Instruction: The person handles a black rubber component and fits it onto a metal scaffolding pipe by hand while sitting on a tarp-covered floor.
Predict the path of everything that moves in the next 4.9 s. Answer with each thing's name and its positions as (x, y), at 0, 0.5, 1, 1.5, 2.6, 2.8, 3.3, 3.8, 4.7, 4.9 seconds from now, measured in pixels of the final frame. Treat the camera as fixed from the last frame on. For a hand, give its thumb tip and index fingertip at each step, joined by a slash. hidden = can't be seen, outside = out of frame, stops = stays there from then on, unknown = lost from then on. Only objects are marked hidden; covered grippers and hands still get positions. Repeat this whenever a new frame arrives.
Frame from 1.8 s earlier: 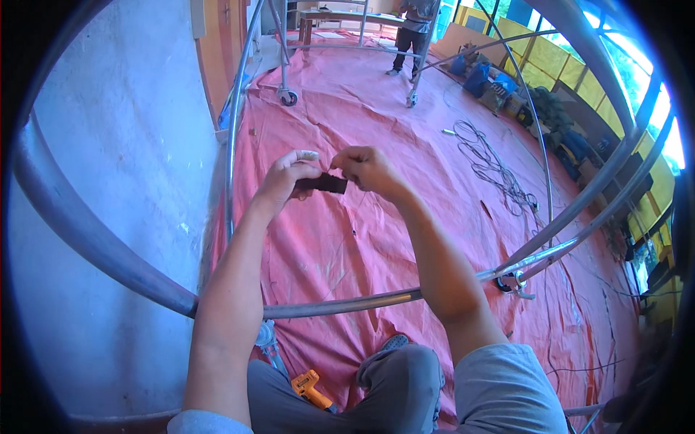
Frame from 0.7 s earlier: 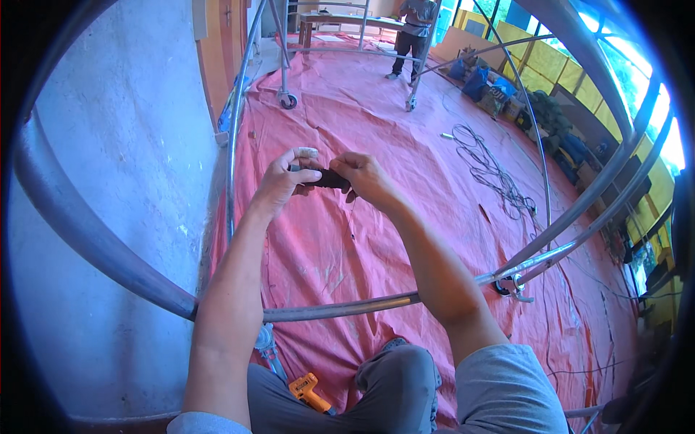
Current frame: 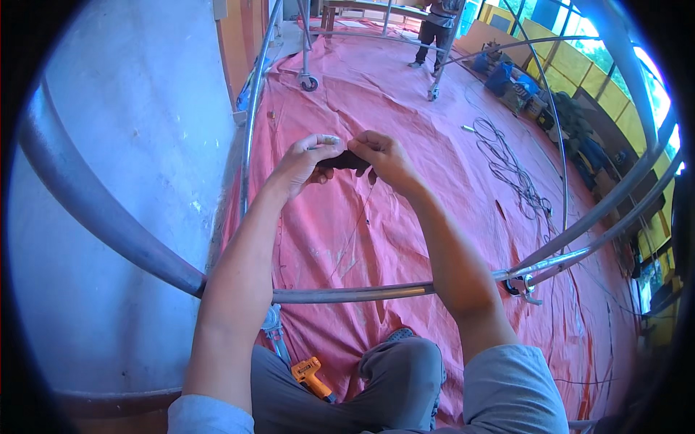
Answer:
black cylindrical spool wound with string: (343, 161) (329, 141) (344, 151) (346, 158) (357, 166) (342, 141) (343, 149) (340, 159) (356, 159) (358, 138)
left hand: (340, 145)/(340, 145) (323, 132)/(320, 127) (335, 138)/(338, 131) (338, 142)/(341, 134) (349, 152)/(346, 139) (331, 131)/(331, 124) (335, 137)/(338, 129) (335, 148)/(332, 136) (352, 146)/(354, 133) (344, 131)/(340, 119)
right hand: (355, 143)/(353, 150) (346, 165)/(345, 173) (360, 160)/(355, 162) (364, 149)/(360, 154) (372, 145)/(368, 150) (360, 160)/(353, 163) (365, 151)/(363, 158) (364, 139)/(362, 146) (377, 142)/(373, 148) (358, 160)/(357, 167)

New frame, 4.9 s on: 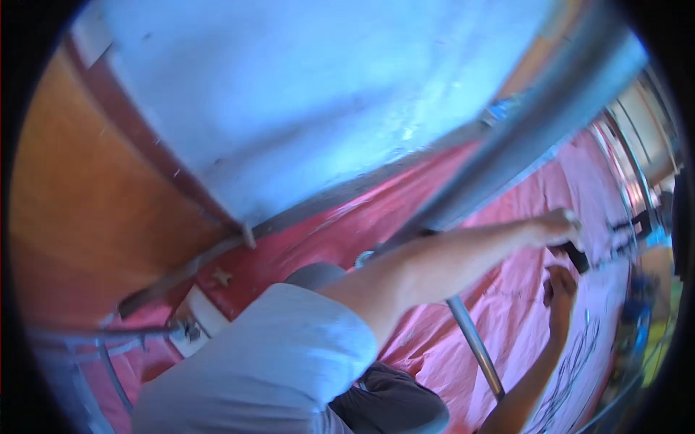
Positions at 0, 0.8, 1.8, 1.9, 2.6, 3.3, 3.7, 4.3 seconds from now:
black cylindrical spool wound with string: (573, 255) hidden (550, 240) (547, 253) (549, 235) (556, 245) (557, 220) (554, 249)
left hand: (575, 242)/(577, 227) (590, 255)/(585, 255) (560, 235)/(560, 215) (557, 242)/(558, 224) (554, 226)/(553, 213) (569, 231)/(566, 227) (561, 207)/(557, 202) (566, 234)/(564, 230)
right hand: (554, 263)/(548, 265) (583, 261)/(580, 255) (560, 261)/(552, 263) (566, 263)/(558, 264) (528, 257)/(521, 253) (552, 257)/(543, 256) (538, 259)/(531, 257) (554, 261)/(546, 259)

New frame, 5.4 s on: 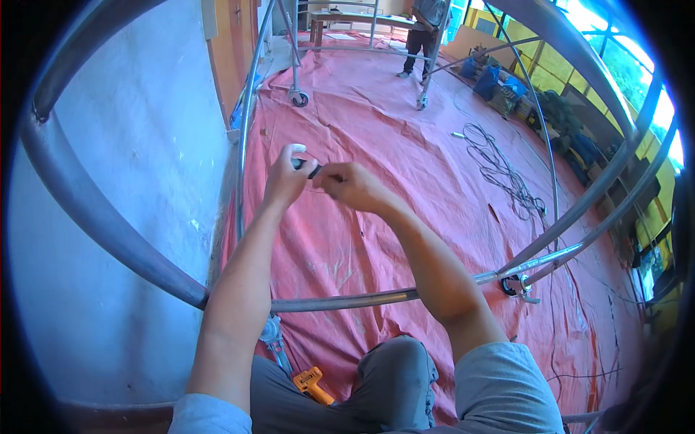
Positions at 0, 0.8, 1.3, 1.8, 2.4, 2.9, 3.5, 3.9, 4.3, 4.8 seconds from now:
black cylindrical spool wound with string: (307, 168) (332, 190) (312, 164) (323, 161) (332, 170) (326, 192) (316, 153) (325, 168) (330, 208) (334, 183)
left hand: (312, 157)/(303, 149) (321, 169)/(316, 159) (304, 153)/(297, 144) (306, 151)/(307, 144) (316, 154)/(318, 148) (318, 169)/(313, 154) (301, 140)/(303, 140) (320, 156)/(311, 138) (322, 184)/(314, 173) (325, 163)/(322, 147)
right hand: (324, 182)/(319, 185) (341, 170)/(336, 174) (317, 200)/(313, 202) (327, 195)/(320, 198) (343, 183)/(335, 185) (340, 168)/(335, 167) (318, 187)/(313, 185) (326, 189)/(323, 187) (335, 195)/(334, 192) (340, 169)/(334, 162)

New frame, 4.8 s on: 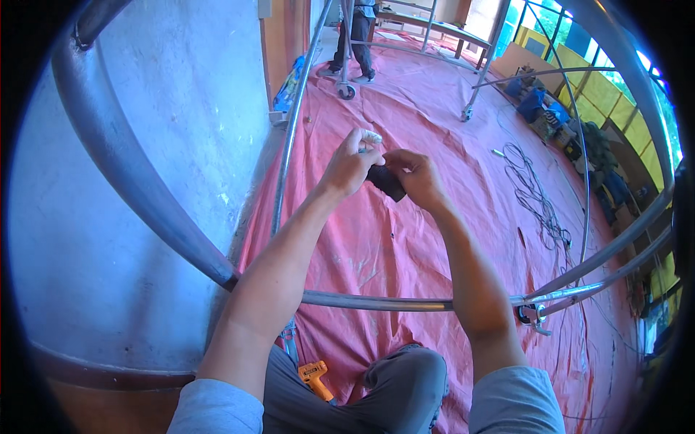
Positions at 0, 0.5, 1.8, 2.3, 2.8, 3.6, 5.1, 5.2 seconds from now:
black cylindrical spool wound with string: (384, 180) (385, 160) (384, 149) (400, 152) (394, 156) (390, 150) (393, 154) (395, 160)
left hand: (379, 157)/(377, 141) (374, 142)/(372, 123) (380, 128)/(375, 130) (390, 154)/(386, 128) (393, 142)/(375, 122) (390, 136)/(378, 126) (393, 153)/(385, 123) (397, 158)/(391, 123)
right hand: (391, 167)/(386, 159) (399, 144)/(385, 163) (405, 142)/(393, 146) (423, 135)/(406, 155) (410, 149)/(396, 150) (411, 147)/(403, 141) (415, 134)/(397, 153) (409, 137)/(396, 159)

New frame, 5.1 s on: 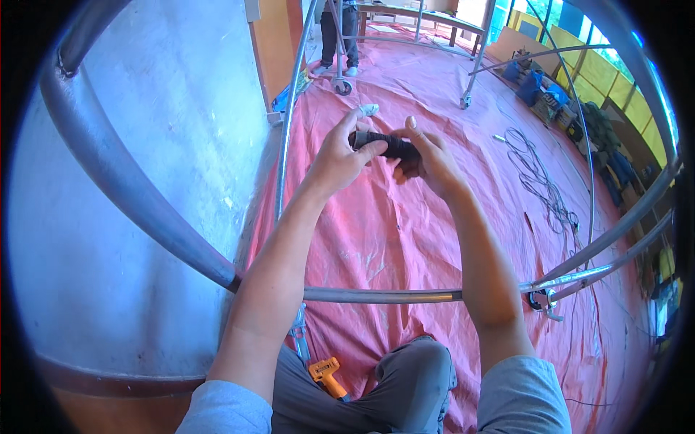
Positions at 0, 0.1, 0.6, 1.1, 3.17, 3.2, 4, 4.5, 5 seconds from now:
black cylindrical spool wound with string: (387, 145) (389, 151) (383, 146) (381, 140) (375, 145) (376, 146) (378, 157) (370, 163) (366, 172)
left hand: (386, 144)/(376, 114) (390, 148)/(381, 115) (382, 132)/(370, 123) (390, 138)/(371, 108) (386, 154)/(374, 121) (386, 154)/(375, 121) (384, 170)/(375, 122) (376, 179)/(371, 134) (362, 190)/(366, 147)
right hand: (406, 124)/(390, 143) (401, 126)/(390, 150) (395, 129)/(390, 132) (397, 128)/(386, 141) (390, 152)/(381, 136) (392, 148)/(381, 136) (389, 145)/(382, 150) (379, 161)/(374, 151) (374, 158)/(372, 169)

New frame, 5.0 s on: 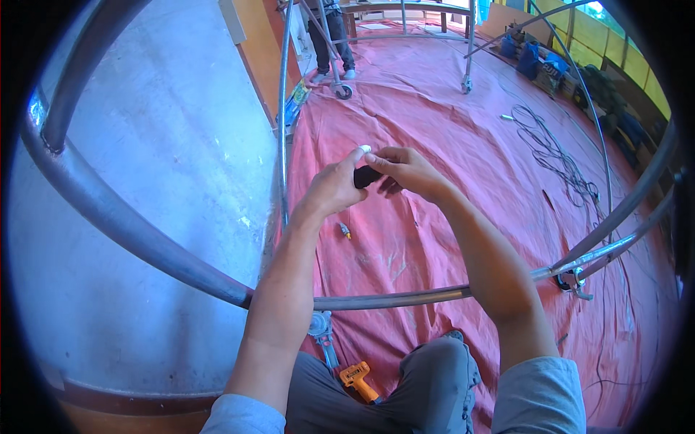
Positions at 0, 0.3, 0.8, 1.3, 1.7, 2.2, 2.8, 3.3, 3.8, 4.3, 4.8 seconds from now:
black cylindrical spool wound with string: (367, 175) (369, 180) (372, 185) (368, 179) (366, 179) (371, 188) (381, 211) stops
small metal plumb bob with yellow tip: (345, 230) (345, 230) (345, 230) (348, 234) (363, 263) (367, 267) stops
left hand: (366, 194)/(364, 150) (369, 200)/(366, 152) (366, 206)/(366, 157) (360, 198)/(364, 148) (365, 202)/(365, 149) (375, 216)/(378, 177) (374, 233)/(376, 217) (371, 237)/(368, 227) stops
right hand: (371, 160)/(372, 171) (372, 165)/(372, 176) (373, 172)/(377, 188) (375, 162)/(372, 174) (373, 176)/(364, 175) (381, 194)/(365, 181) (388, 229)/(386, 221) (388, 232)/(390, 225) stops

